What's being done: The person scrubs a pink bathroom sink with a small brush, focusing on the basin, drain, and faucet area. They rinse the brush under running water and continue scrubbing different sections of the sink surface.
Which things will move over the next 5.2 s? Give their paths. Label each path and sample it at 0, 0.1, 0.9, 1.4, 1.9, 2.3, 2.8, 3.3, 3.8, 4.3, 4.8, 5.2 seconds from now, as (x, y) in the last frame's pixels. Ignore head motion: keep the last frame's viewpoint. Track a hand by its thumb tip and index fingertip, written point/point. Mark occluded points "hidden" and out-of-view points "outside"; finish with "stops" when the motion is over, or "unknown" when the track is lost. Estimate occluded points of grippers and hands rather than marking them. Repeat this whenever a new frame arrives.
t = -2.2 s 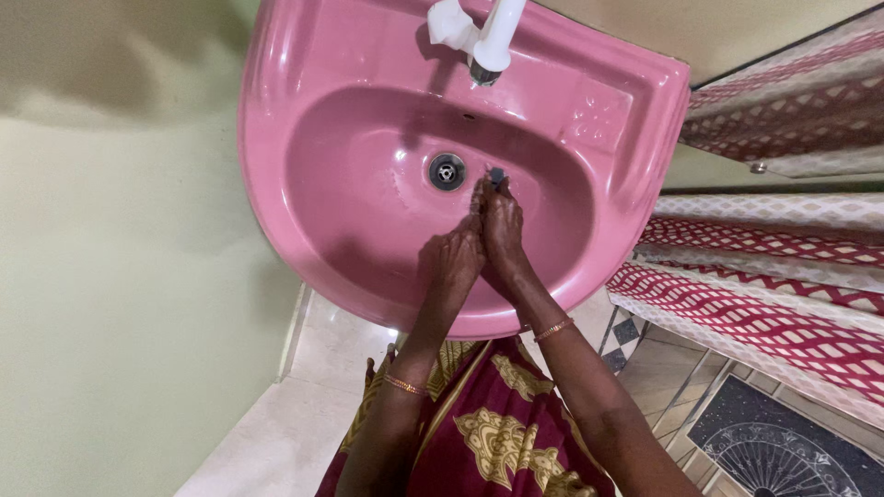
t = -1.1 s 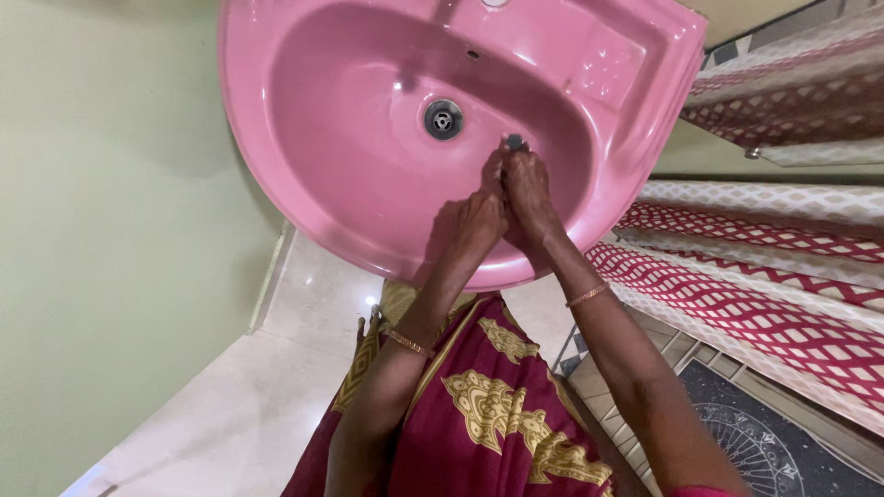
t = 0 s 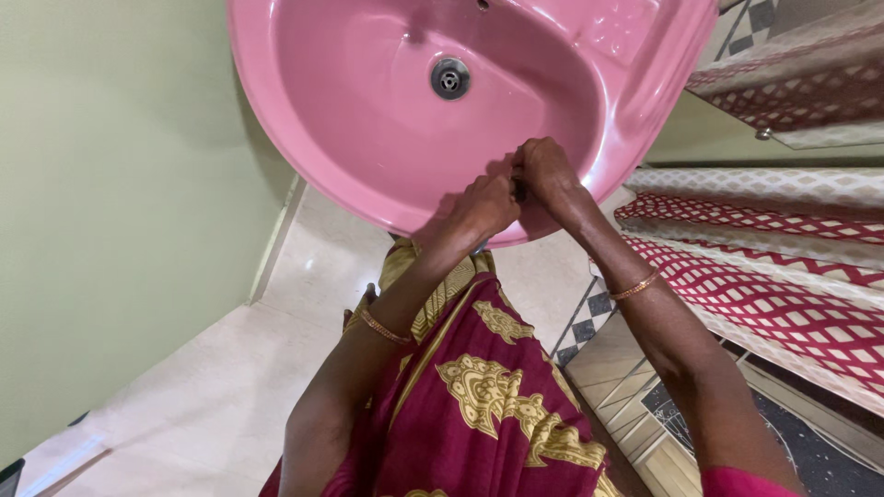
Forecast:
grey scrub brush with white bristles: (518, 189) (523, 191) (474, 203) (458, 196) (434, 183) (442, 177) (462, 170) (468, 158) (480, 145) (478, 137) (490, 144) (500, 146)
left hand: (510, 206)/(508, 202) (518, 206)/(512, 194) (460, 221)/(456, 219) (444, 223)/(442, 226) (436, 221)/(432, 223) (439, 212)/(436, 216) (452, 202)/(449, 207) (462, 198)/(455, 194) (468, 179)/(462, 176) (469, 176)/(461, 171) (472, 171)/(460, 187) (482, 179)/(475, 176)
right hand: (516, 172)/(517, 169) (519, 172)/(521, 168) (482, 191)/(473, 197) (460, 187)/(447, 187) (450, 180)/(437, 183) (463, 177)/(445, 182) (471, 177)/(460, 174) (474, 166)/(472, 163) (485, 151)/(476, 141) (472, 151)/(477, 123) (483, 164)/(490, 132) (495, 158)/(508, 124)

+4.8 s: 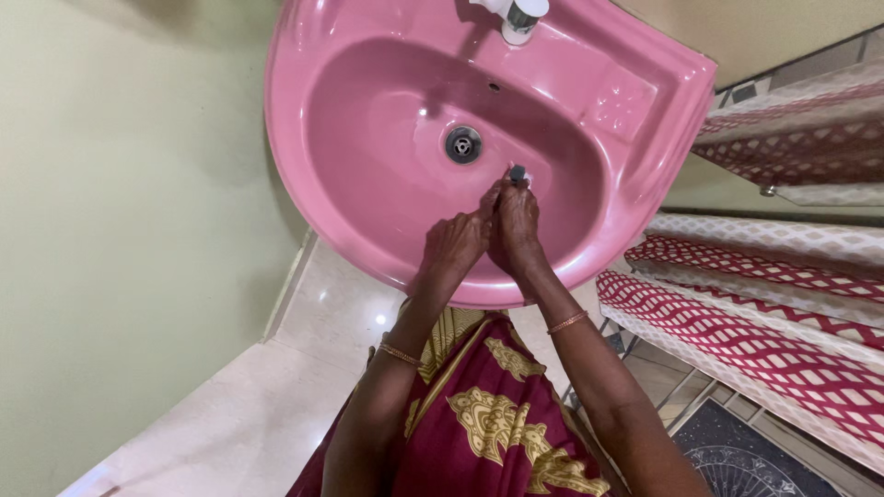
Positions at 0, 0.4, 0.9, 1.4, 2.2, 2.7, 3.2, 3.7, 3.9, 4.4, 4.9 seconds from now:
grey scrub brush with white bristles: (501, 199) (511, 199) (495, 216) (457, 212) (441, 198) (424, 194) (418, 184) (435, 165) (452, 165) (447, 156) (425, 157)
left hand: (485, 223)/(474, 238) (494, 229)/(487, 227) (483, 244)/(470, 260) (455, 245)/(453, 251) (452, 257)/(441, 254) (444, 237)/(439, 244) (436, 232)/(433, 243) (438, 214)/(432, 205) (444, 225)/(446, 219) (441, 218)/(442, 210) (439, 211)/(444, 220)
right hand: (495, 216)/(501, 188) (506, 209)/(517, 179) (494, 231)/(497, 200) (461, 215)/(460, 215) (449, 190)/(448, 195) (432, 166)/(424, 186) (427, 160)/(420, 178) (440, 157)/(439, 158) (456, 162)/(456, 148) (448, 150)/(455, 137) (428, 151)/(430, 139)

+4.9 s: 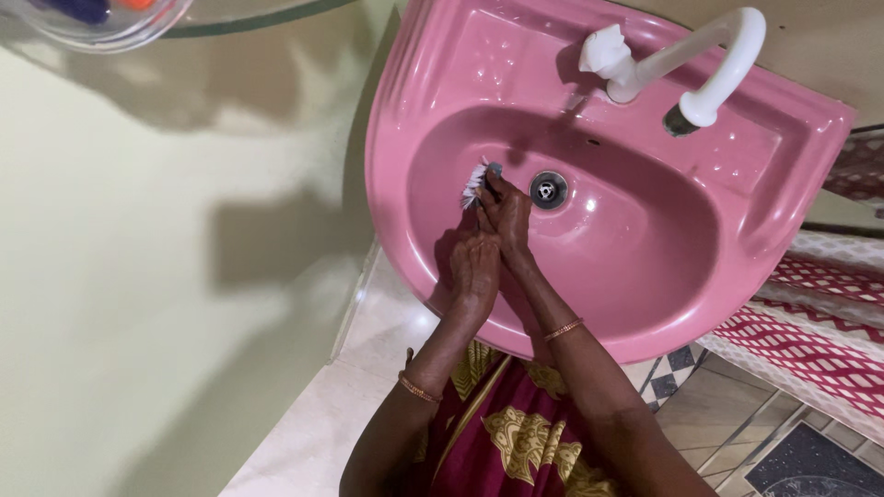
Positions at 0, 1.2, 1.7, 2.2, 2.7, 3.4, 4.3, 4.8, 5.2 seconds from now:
grey scrub brush with white bristles: (478, 193) (440, 203) (434, 215) (424, 236) (427, 250) (452, 260) (470, 267) (486, 267) (500, 267)
left hand: (489, 245)/(494, 253) (452, 280)/(451, 261) (434, 282)/(443, 277) (417, 298)/(433, 293) (433, 291)/(435, 302) (469, 315)/(479, 315) (485, 317)/(485, 325) (490, 310)/(495, 316) (497, 296)/(497, 298)
right hand: (481, 190)/(484, 178) (442, 203)/(447, 189) (433, 214)/(431, 209) (423, 232)/(425, 229) (423, 244)/(427, 240) (447, 259)/(455, 244) (468, 266)/(474, 255) (488, 264)/(491, 266) (502, 261)/(502, 266)

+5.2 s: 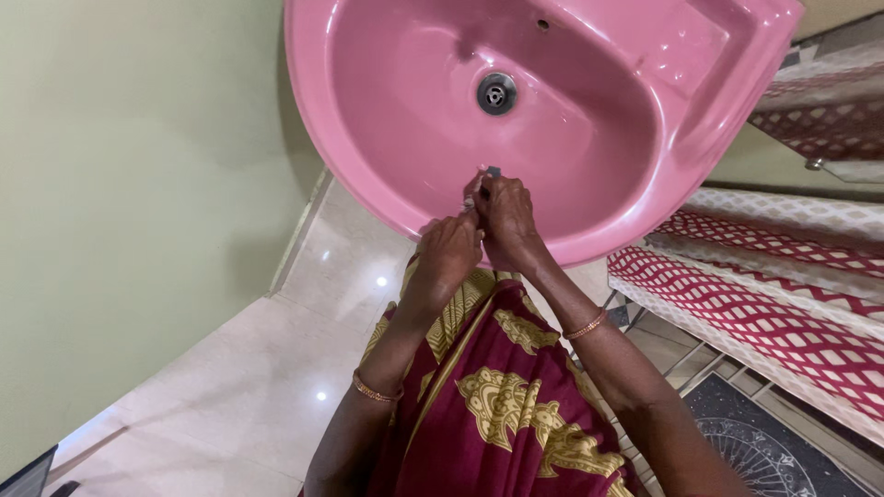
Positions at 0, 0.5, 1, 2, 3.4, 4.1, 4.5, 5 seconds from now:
grey scrub brush with white bristles: (478, 199) (501, 215) (519, 215) (552, 214) (528, 147) (486, 161) (466, 145) (479, 117)
left hand: (474, 230)/(474, 232) (500, 222)/(486, 232) (514, 220)/(493, 220) (553, 231)/(536, 218) (511, 185)/(511, 174) (472, 197)/(465, 200) (461, 186)/(458, 170) (465, 175)/(465, 150)
right hand: (480, 192)/(480, 197) (502, 196)/(517, 184) (528, 190)/(534, 179) (577, 196)/(579, 186) (525, 159)/(535, 155) (489, 171)/(487, 165) (483, 130)/(466, 150) (491, 113)/(479, 112)

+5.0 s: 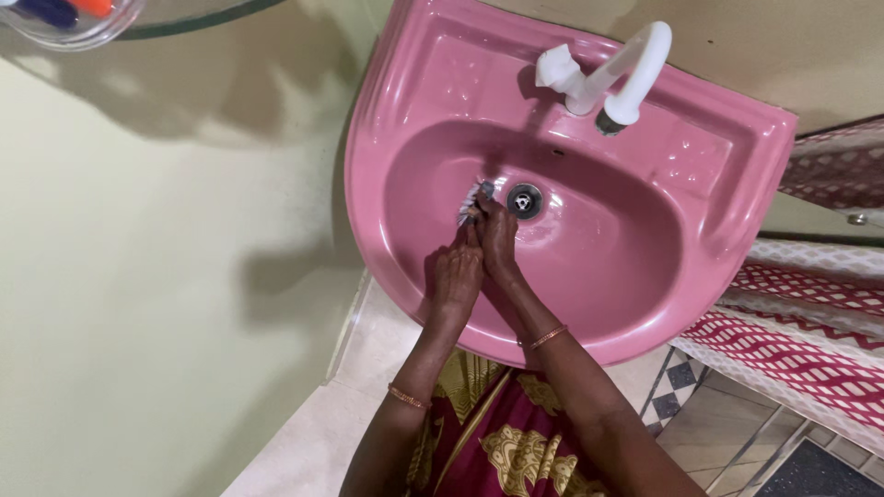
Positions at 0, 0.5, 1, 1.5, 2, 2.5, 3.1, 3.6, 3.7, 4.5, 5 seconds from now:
grey scrub brush with white bristles: (474, 210) (468, 205) (462, 203) (462, 207) (458, 217) (463, 226) (463, 235) (481, 235) (493, 237) (519, 232) (524, 247)
left hand: (469, 259)/(466, 237) (468, 261)/(468, 255) (466, 259)/(462, 251) (467, 255)/(459, 235) (468, 265)/(466, 254) (468, 274)/(467, 260) (473, 265)/(474, 260) (479, 264)/(479, 252) (488, 264)/(489, 263) (507, 263)/(501, 258) (507, 275)/(497, 276)
right hand: (482, 206)/(473, 206) (474, 196)/(468, 199) (471, 197)/(464, 196) (467, 194)/(459, 203) (459, 206)/(456, 212) (472, 206)/(462, 224) (472, 217)/(463, 235) (490, 218)/(484, 237) (497, 227)/(491, 245) (506, 254)/(523, 214) (516, 256)/(520, 228)

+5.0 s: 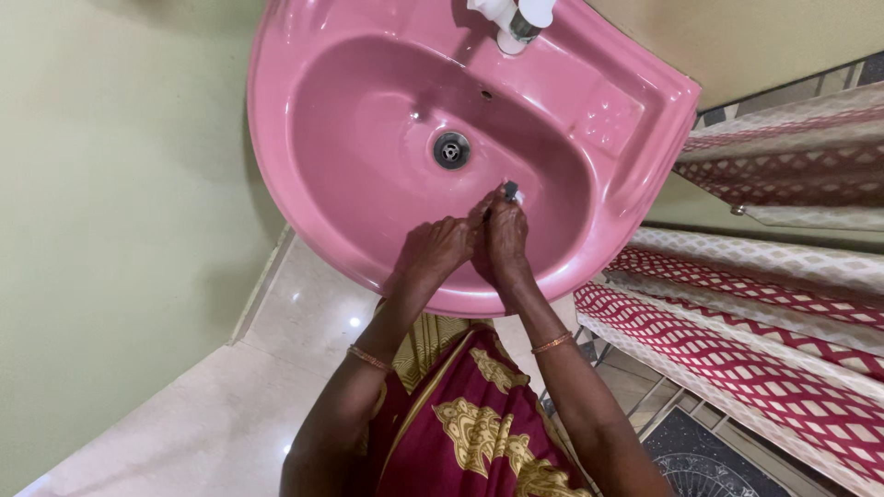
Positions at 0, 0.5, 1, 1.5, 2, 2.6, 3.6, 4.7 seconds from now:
grey scrub brush with white bristles: (490, 210) (483, 223) (454, 232) (435, 235) (406, 233) (393, 217) (354, 194) (338, 153)
left hand: (469, 238)/(458, 238) (468, 237)/(459, 235) (452, 232)/(434, 244) (425, 232)/(427, 238) (410, 263)/(412, 270) (438, 267)/(431, 253) (342, 263)/(349, 207) (328, 220)/(326, 171)
right hand: (482, 219)/(490, 190) (483, 223)/(478, 217) (457, 227)/(460, 236) (433, 234)/(437, 233) (417, 215)/(414, 239) (388, 209)/(386, 188) (354, 190)/(354, 173) (345, 147)/(344, 134)

